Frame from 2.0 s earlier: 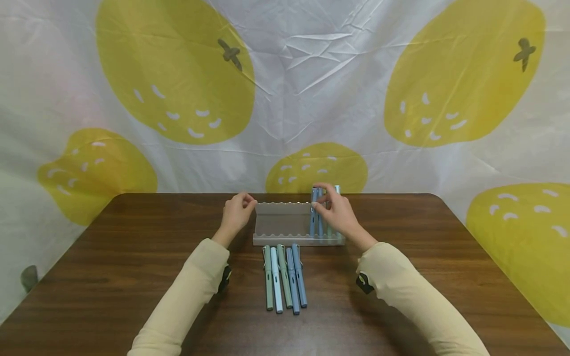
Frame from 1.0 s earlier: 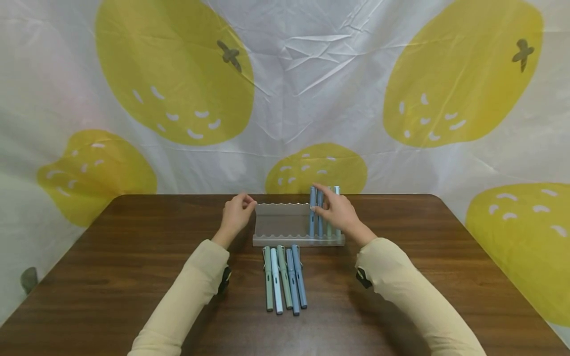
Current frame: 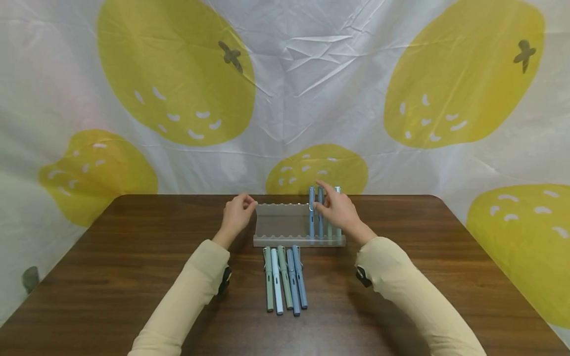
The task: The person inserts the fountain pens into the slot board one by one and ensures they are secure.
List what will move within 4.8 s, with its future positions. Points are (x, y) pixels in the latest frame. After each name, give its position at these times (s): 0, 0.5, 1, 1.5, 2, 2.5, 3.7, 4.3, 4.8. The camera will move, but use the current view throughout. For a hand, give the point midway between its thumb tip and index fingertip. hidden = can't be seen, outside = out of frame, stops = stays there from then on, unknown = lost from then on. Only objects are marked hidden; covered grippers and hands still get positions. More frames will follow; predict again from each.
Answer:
blue fountain pen: (300, 277) (300, 277) (300, 277) (300, 277) (300, 278) (311, 281) (315, 284) (315, 276) (313, 264)

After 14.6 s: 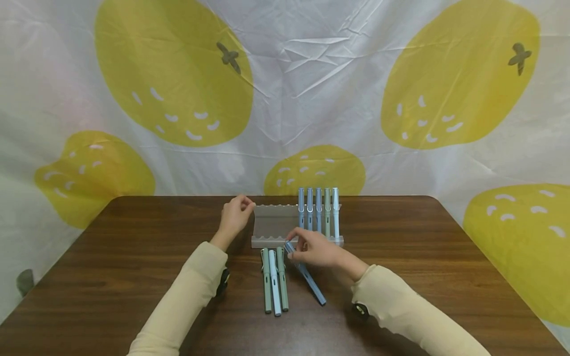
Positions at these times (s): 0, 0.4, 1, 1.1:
blue fountain pen: (305, 274) (302, 258) (296, 237) hidden
right hand: (291, 244) (293, 227) (295, 210) unknown

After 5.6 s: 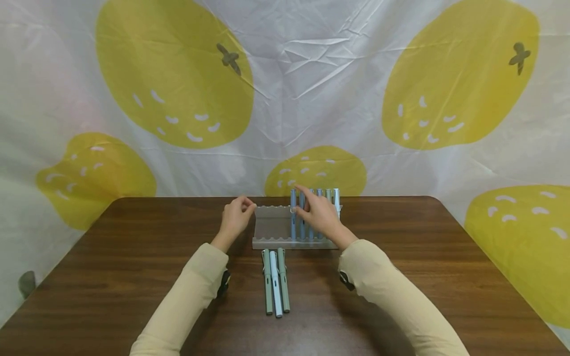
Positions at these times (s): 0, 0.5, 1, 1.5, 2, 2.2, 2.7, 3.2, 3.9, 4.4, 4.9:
green fountain pen: (284, 281) (284, 281) (284, 281) (284, 281) (284, 281) (286, 282) (305, 281) (303, 284) (303, 282) (300, 274) (295, 261)
right hand: (296, 196) (296, 214) (295, 233) (287, 248) (284, 250) (285, 251) (292, 252) (288, 257) (289, 253) (289, 241) (287, 228)

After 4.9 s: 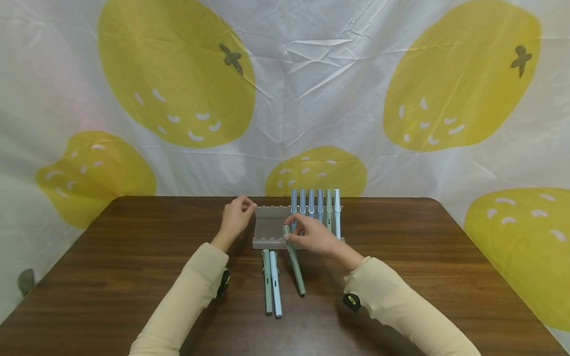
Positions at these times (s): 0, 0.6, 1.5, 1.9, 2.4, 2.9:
green fountain pen: (295, 261) (289, 242) (290, 219) (289, 212) stops
right hand: (288, 228) (289, 211) (292, 193) (294, 187) (291, 192) (290, 194)

